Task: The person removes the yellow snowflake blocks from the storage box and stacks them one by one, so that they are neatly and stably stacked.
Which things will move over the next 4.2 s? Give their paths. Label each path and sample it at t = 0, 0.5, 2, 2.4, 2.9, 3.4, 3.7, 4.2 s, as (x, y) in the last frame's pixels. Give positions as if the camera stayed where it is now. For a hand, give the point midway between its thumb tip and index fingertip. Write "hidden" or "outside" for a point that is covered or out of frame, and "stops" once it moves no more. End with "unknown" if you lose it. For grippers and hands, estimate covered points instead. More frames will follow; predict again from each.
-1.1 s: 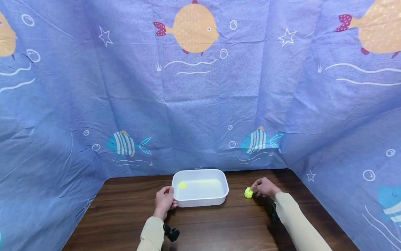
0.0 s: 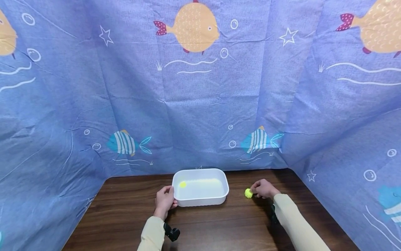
yellow snowflake block: (183, 185) (183, 185) (183, 185) (182, 184) hidden hidden hidden (208, 182)
right hand: (253, 193) (251, 193) (201, 183) (184, 192) (200, 193) (206, 190) (207, 192) (210, 182)

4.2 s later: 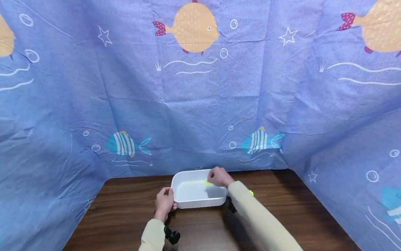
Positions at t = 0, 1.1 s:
yellow snowflake block: (208, 183) (250, 189)
right hand: (210, 183) (253, 190)

